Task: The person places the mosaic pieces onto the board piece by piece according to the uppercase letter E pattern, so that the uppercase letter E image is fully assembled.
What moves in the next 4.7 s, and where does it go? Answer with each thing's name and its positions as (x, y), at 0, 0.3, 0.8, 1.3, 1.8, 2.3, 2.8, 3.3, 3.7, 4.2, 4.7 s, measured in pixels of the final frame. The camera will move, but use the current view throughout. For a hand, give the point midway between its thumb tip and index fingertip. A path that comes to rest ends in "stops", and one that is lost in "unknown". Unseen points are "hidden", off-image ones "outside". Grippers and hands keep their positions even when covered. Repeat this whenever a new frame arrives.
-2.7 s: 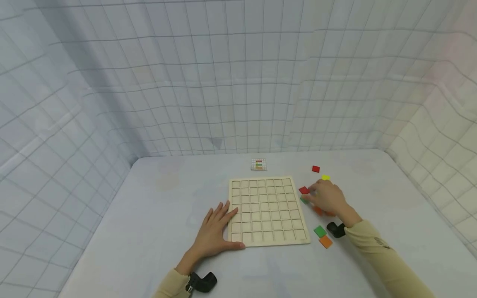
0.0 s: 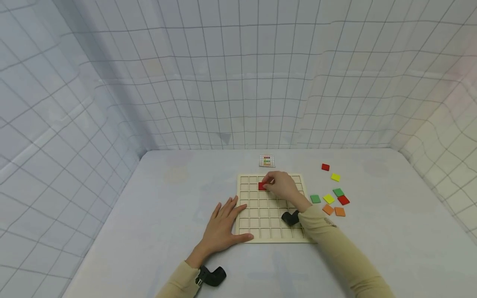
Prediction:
red square tile: (326, 167) (326, 167) (326, 167) (326, 167) (326, 167) (326, 167) (325, 166) (326, 167) (326, 169) (325, 171) (312, 174)
right hand: (255, 185) (257, 185) (259, 185) (258, 188) (264, 190) (303, 165) (314, 166) (316, 168) (316, 171) (316, 173) (303, 176)

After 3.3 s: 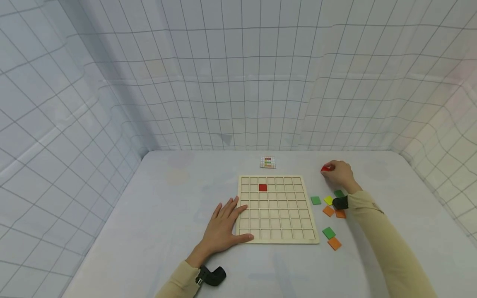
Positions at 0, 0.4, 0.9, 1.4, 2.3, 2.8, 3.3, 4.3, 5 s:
red square tile: (326, 169) (327, 170) (325, 173) (313, 176) (274, 187) stops
right hand: (317, 170) (317, 173) (317, 175) (304, 177) (268, 186) (267, 186) (267, 186) (269, 191) (307, 193)

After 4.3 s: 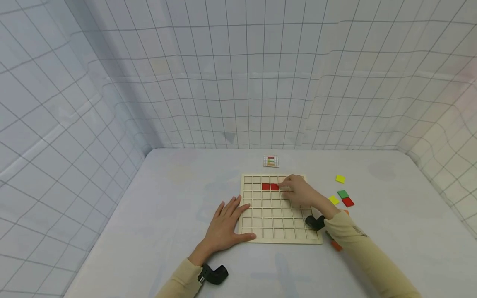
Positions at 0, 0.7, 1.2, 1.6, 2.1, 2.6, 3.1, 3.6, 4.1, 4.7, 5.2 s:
red square tile: (348, 202) (348, 202) (348, 202) (347, 201) (351, 205) (350, 208) (335, 197) (297, 190) (285, 186) stops
right hand: (272, 190) (311, 192) (338, 202) (340, 203) (344, 208) (342, 210) (325, 199) (291, 191) (279, 186) stops

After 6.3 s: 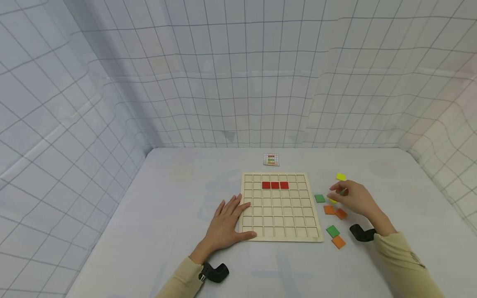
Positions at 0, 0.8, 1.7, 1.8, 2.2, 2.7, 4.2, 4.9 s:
yellow square tile: (333, 199) (332, 195) (323, 191) (315, 190) (284, 193) (268, 193) stops
right hand: (321, 194) (325, 198) (313, 192) (306, 191) (279, 192) (262, 192) (269, 199) (305, 198)

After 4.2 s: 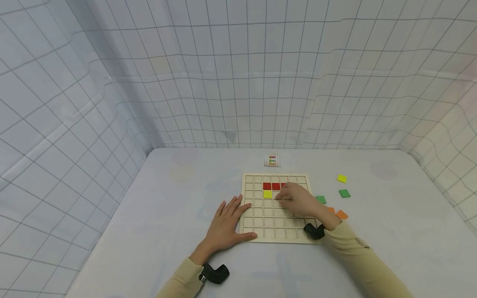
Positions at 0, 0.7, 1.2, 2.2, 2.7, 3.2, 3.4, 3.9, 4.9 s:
green square tile: (321, 199) (320, 198) (321, 196) (311, 196) (277, 202) (267, 202) stops
right hand: (270, 200) (306, 199) (310, 198) (301, 197) (271, 203) (261, 202) (262, 202) (264, 203) (289, 201)

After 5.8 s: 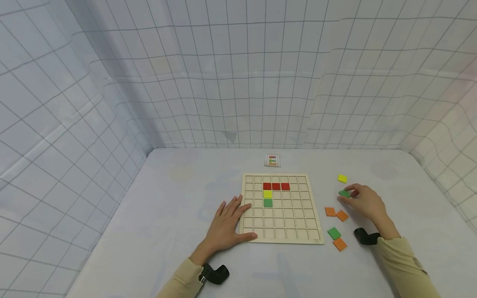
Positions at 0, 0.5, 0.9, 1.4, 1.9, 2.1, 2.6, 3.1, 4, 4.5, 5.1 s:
green square tile: (344, 194) (340, 196) (338, 200) (331, 197) (300, 202) (289, 201) (279, 201) stops
right hand: (334, 195) (330, 198) (329, 202) (320, 200) (292, 204) (285, 203) (274, 201) (273, 202) (280, 203) (319, 214) (326, 233)

